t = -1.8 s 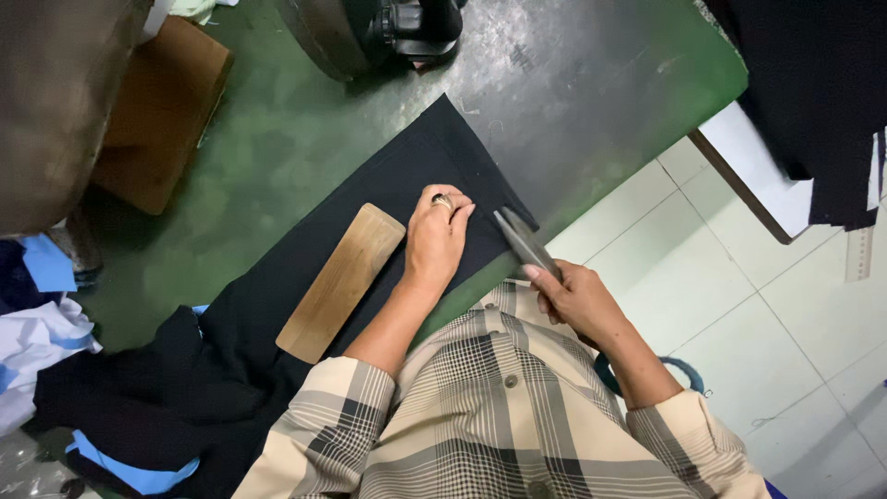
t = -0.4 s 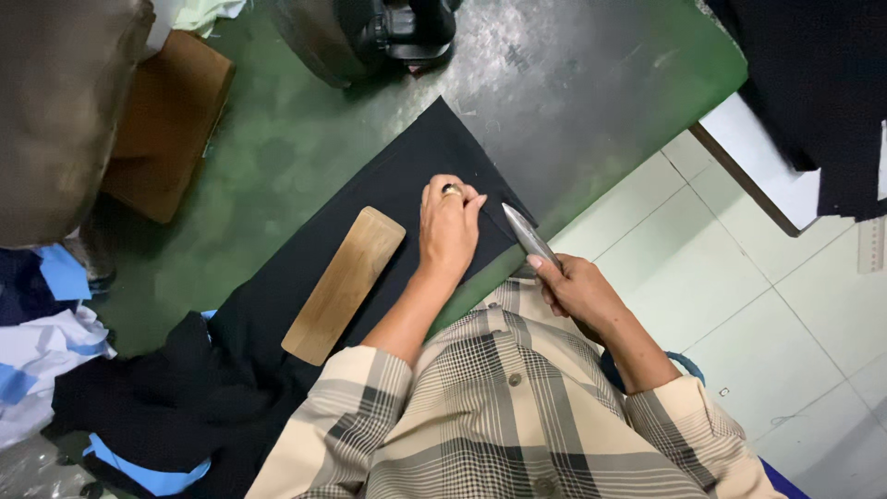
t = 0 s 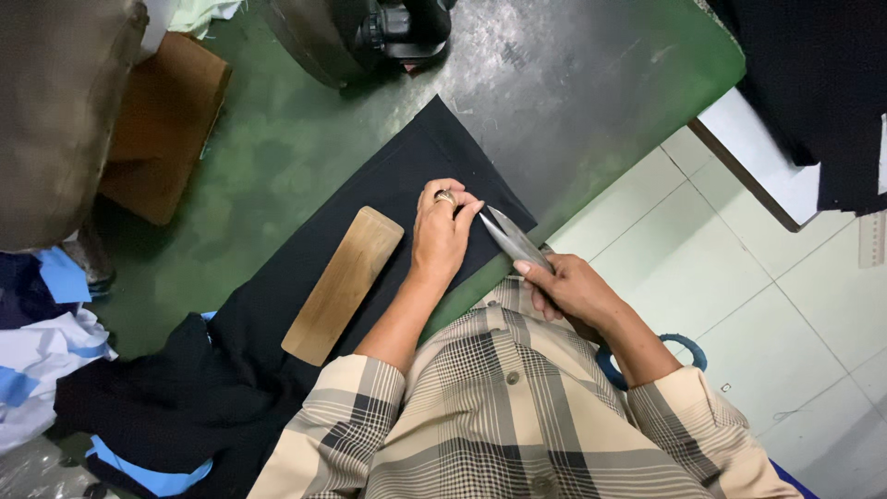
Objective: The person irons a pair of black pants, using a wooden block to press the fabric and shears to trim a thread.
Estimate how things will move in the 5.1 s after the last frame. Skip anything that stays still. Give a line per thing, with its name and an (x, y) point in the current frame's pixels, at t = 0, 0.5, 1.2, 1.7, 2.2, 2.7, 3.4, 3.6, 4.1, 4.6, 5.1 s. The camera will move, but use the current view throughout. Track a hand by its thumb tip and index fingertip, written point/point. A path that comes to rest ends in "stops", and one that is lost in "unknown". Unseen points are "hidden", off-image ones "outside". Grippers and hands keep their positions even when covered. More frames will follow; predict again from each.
large shears with blue handles: (534, 258) (529, 253) (546, 254) (523, 241) (547, 229) (549, 236) (549, 250) (545, 251) (541, 248) (556, 243) (545, 252)
left hand: (479, 203)/(472, 204) (484, 207)/(476, 210) (467, 188)/(459, 195) (468, 190)/(463, 197) (393, 168)/(374, 134) (458, 191)/(462, 191) (468, 220)/(468, 219) (496, 225)/(476, 213) (462, 210)/(461, 212) (476, 197)/(482, 177) (464, 228)/(462, 226)
right hand: (521, 266)/(530, 288) (517, 251)/(523, 276) (530, 255)/(535, 280) (510, 241)/(516, 267) (534, 230)/(536, 258) (539, 236)/(542, 264) (537, 251)/(540, 279) (533, 252)/(539, 280) (531, 249)/(538, 276) (544, 246)/(548, 275) (533, 256)/(542, 281)

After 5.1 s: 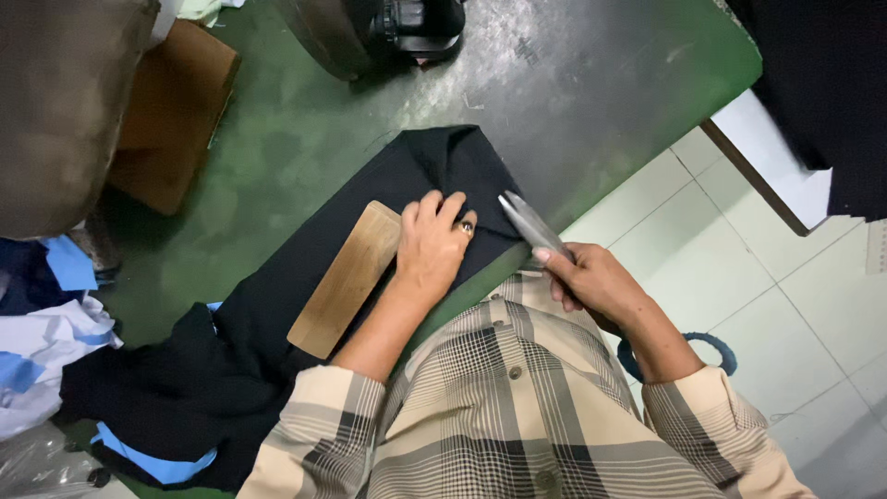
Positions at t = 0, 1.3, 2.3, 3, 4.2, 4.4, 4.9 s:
large shears with blue handles: (554, 248) (553, 263) (545, 265) (536, 256) (543, 258) (542, 259) (533, 250)
right hand: (542, 252)/(550, 277) (537, 268)/(545, 291) (526, 274)/(538, 295) (522, 257)/(537, 283) (527, 264)/(537, 287) (527, 265)/(536, 287) (516, 253)/(529, 278)

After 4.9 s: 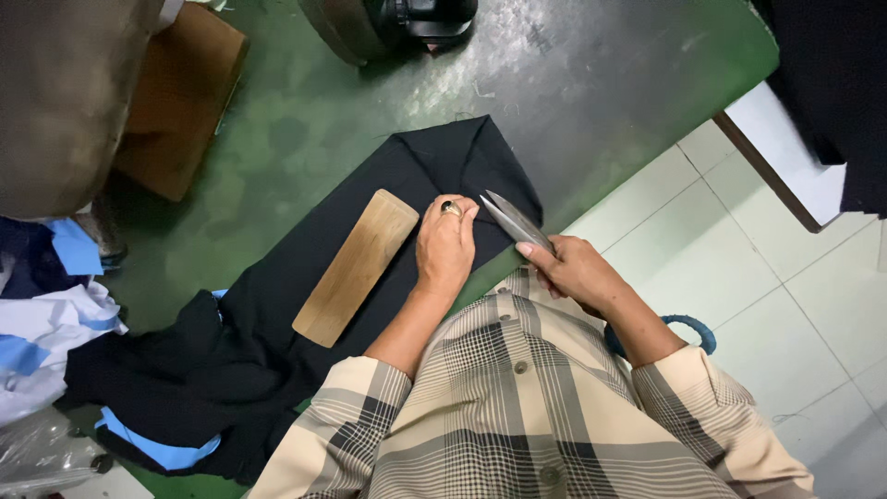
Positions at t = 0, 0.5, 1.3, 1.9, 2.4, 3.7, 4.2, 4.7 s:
black pants with blue pocket lining: (279, 294) (277, 293) (277, 289) (278, 292) (276, 292) (298, 262) (284, 309) (284, 309)
large shears with blue handles: (541, 244) (557, 244) (554, 253) (552, 258) (553, 261) (765, 135) outside outside
left hand: (473, 209)/(474, 209) (493, 265)/(458, 298) (477, 208)/(472, 208) (474, 185)/(477, 192) (474, 203)/(469, 203) (554, 171)/(501, 121) (666, 130)/(642, 137) (546, 177)/(539, 195)
right hand: (523, 247)/(537, 272) (543, 245)/(553, 274) (543, 257)/(552, 284) (541, 259)/(551, 284) (543, 261)/(553, 286) (661, 156)/(662, 170) outside outside

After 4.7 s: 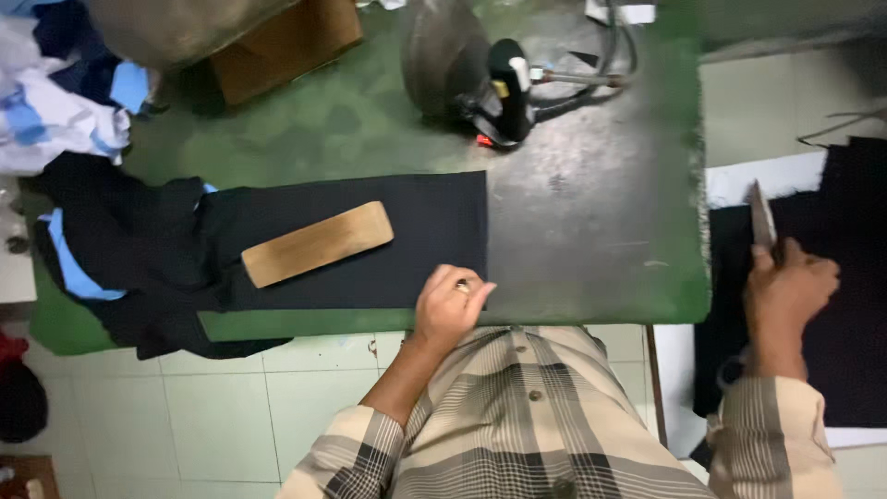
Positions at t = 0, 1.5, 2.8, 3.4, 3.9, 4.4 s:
black pants with blue pocket lining: (236, 243) (236, 243) (271, 247) (316, 245) (298, 282) (321, 266)
large shears with blue handles: (768, 249) (576, 326) stops
left hand: (492, 283)/(481, 291) (299, 285)/(299, 277) (373, 288)/(343, 247) (251, 239)/(255, 258) (261, 335)/(271, 334) (317, 302)/(323, 304)
right hand: (756, 247)/(782, 244) (508, 230)/(524, 254) (471, 258)/(486, 209) (391, 325)/(371, 289) (384, 334)/(379, 318) (307, 223)/(305, 222)

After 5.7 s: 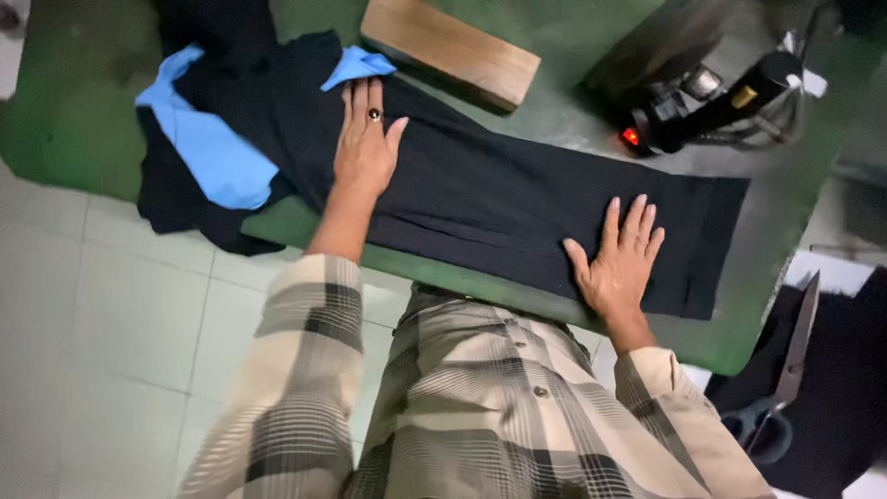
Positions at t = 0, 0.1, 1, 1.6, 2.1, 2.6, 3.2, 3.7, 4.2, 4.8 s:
black pants with blue pocket lining: (402, 159) (406, 160) (395, 160) (399, 163) (392, 141) (399, 160) (393, 156) (393, 156) (393, 156) (371, 144)
steam iron with black handle: (693, 80) (693, 80) (693, 80) (693, 80) (693, 80) (693, 80) (693, 80) (593, 241) (484, 239) (409, 217)
left hand: (403, 118)/(375, 79) (406, 124)/(376, 88) (501, 284)/(506, 247) (435, 252)/(409, 218) (412, 233)/(391, 210) (434, 239)/(434, 216) (476, 256)/(478, 229) (462, 252)/(427, 214) (395, 240)/(368, 203) (332, 191)/(294, 198)
right hand: (566, 242)/(613, 201) (566, 245)/(616, 203) (503, 283)/(513, 241) (437, 252)/(428, 225) (382, 197)/(372, 186) (451, 252)/(441, 226) (671, 111)/(712, 84) (558, 239)/(607, 228) (425, 242)/(464, 224) (357, 230)/(401, 200)

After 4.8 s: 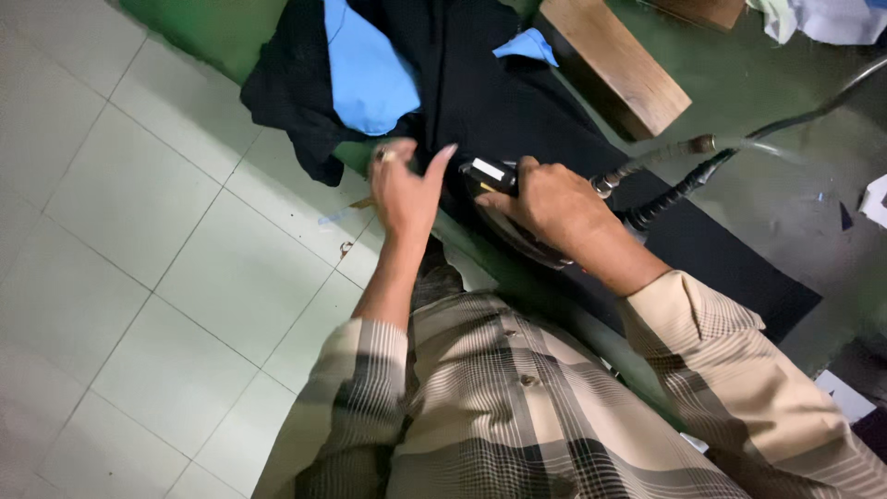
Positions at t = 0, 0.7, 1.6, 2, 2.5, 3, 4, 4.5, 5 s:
black pants with blue pocket lining: (499, 125) (493, 123) (508, 146) stops
light wooden pressing block: (613, 67) (613, 67) (613, 67) (613, 67) (613, 67) (613, 67) (613, 67) (622, 74) (512, 204)
steam iron with black handle: (524, 208) (507, 186) (636, 292) (674, 321) (661, 322) (587, 267) (535, 216) (667, 314) (677, 317)
left hand: (455, 154)/(414, 145) (429, 172)/(413, 179) (495, 229)/(495, 206) (505, 250)/(497, 195) (536, 266)/(565, 198) (491, 208)/(511, 160) (448, 166)/(454, 149) (609, 114)/(654, 51) (514, 243)/(548, 189)
right hand: (484, 201)/(529, 189) (460, 169)/(501, 162) (610, 289)/(645, 272) (646, 318)/(698, 319) (641, 310)/(676, 308) (560, 256)/(592, 247) (501, 211)/(537, 202) (656, 324)/(674, 319) (669, 329)/(681, 317)

